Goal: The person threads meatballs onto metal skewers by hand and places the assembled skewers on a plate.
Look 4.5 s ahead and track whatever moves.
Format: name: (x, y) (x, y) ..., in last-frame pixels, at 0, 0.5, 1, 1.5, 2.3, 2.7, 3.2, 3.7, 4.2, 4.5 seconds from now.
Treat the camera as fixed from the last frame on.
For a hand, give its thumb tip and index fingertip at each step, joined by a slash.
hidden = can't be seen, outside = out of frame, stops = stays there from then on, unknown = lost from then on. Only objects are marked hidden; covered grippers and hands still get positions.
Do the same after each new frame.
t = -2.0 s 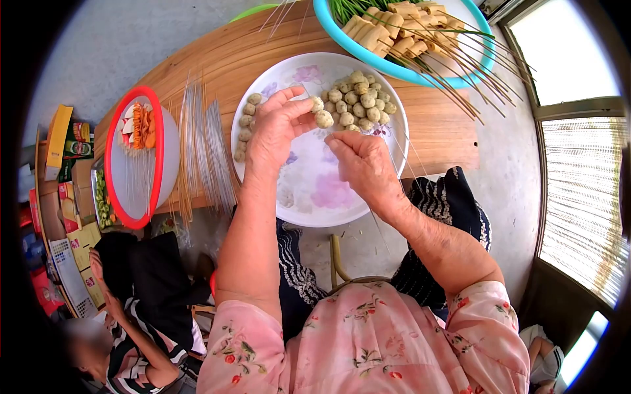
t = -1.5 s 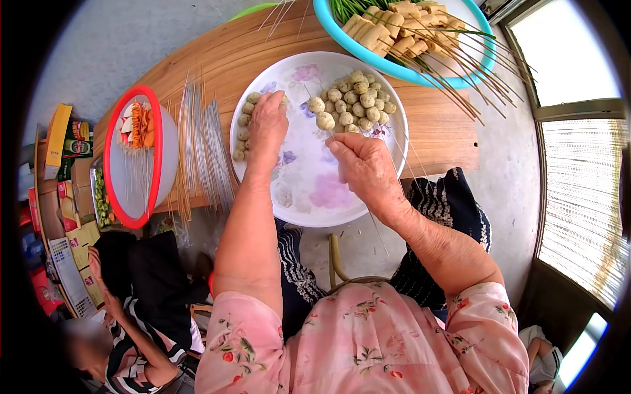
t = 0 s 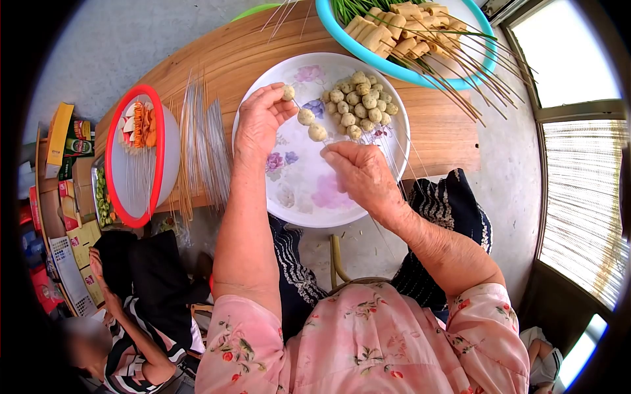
metal skewer with meatballs: (323, 141) (324, 139) (332, 137) (330, 139) (315, 149) (317, 149) (319, 143) (320, 148) (356, 137) (368, 134)
pale green meatball: (306, 116) (306, 111) (315, 108) (311, 111) (296, 126) (297, 125) (299, 119) (300, 120) (343, 113) (355, 111)
pale green meatball: (287, 93) (295, 96) (306, 95) (302, 99) (284, 112) (286, 112) (289, 105) (291, 105) (336, 99) (348, 98)
pale green meatball: hidden hidden hidden (265, 106) (268, 94) (273, 93) (281, 91) (283, 92) (328, 87) (341, 86)
left hand: (278, 89)/(285, 87) (287, 92)/(295, 91) (272, 91)/(278, 95) (268, 121)/(270, 110) (261, 90)/(269, 91) (266, 89)/(274, 89) (274, 88)/(280, 87) (276, 89)/(283, 88) (289, 87)/(291, 87) (290, 88)/(293, 87)
right hand: (330, 156)/(328, 160) (330, 153)/(328, 154) (332, 148)/(330, 155) (330, 149)/(328, 156) (323, 159)/(322, 167) (323, 159)/(323, 168) (324, 156)/(324, 161) (329, 163)/(326, 167) (357, 147)/(357, 150) (367, 142)/(366, 143)

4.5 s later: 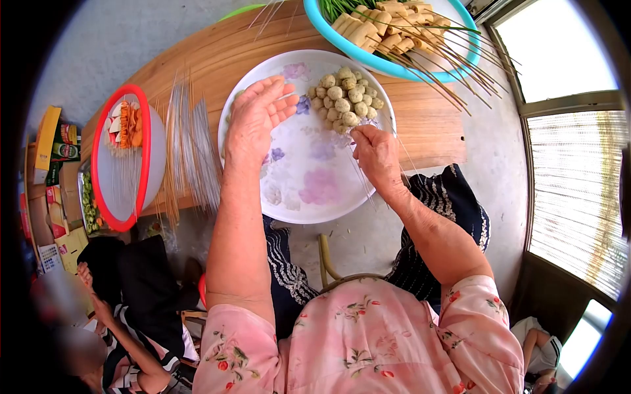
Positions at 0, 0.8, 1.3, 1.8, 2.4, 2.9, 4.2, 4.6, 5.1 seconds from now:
thin metal skewer: hidden hidden hidden hidden (184, 141) (272, 135) (268, 158) (271, 158) (278, 156)
pale green meatball: hidden hidden hidden hidden hidden hidden (225, 120) (228, 116) (253, 123)
left hand: (278, 81)/(281, 82) (194, 142)/(195, 141) (206, 157)/(198, 161) (198, 161)/(197, 163) (196, 148)/(198, 148) (266, 157)/(265, 158) (218, 121)/(224, 112) (219, 117)/(225, 108) (241, 116)/(247, 108)
right hand: (354, 135)/(354, 137) (322, 160)/(324, 153) (298, 171)/(299, 166) (293, 176)/(292, 171) (290, 177)/(289, 172) (286, 150)/(282, 152) (282, 172)/(279, 176) (285, 173)/(280, 177) (287, 165)/(281, 170)

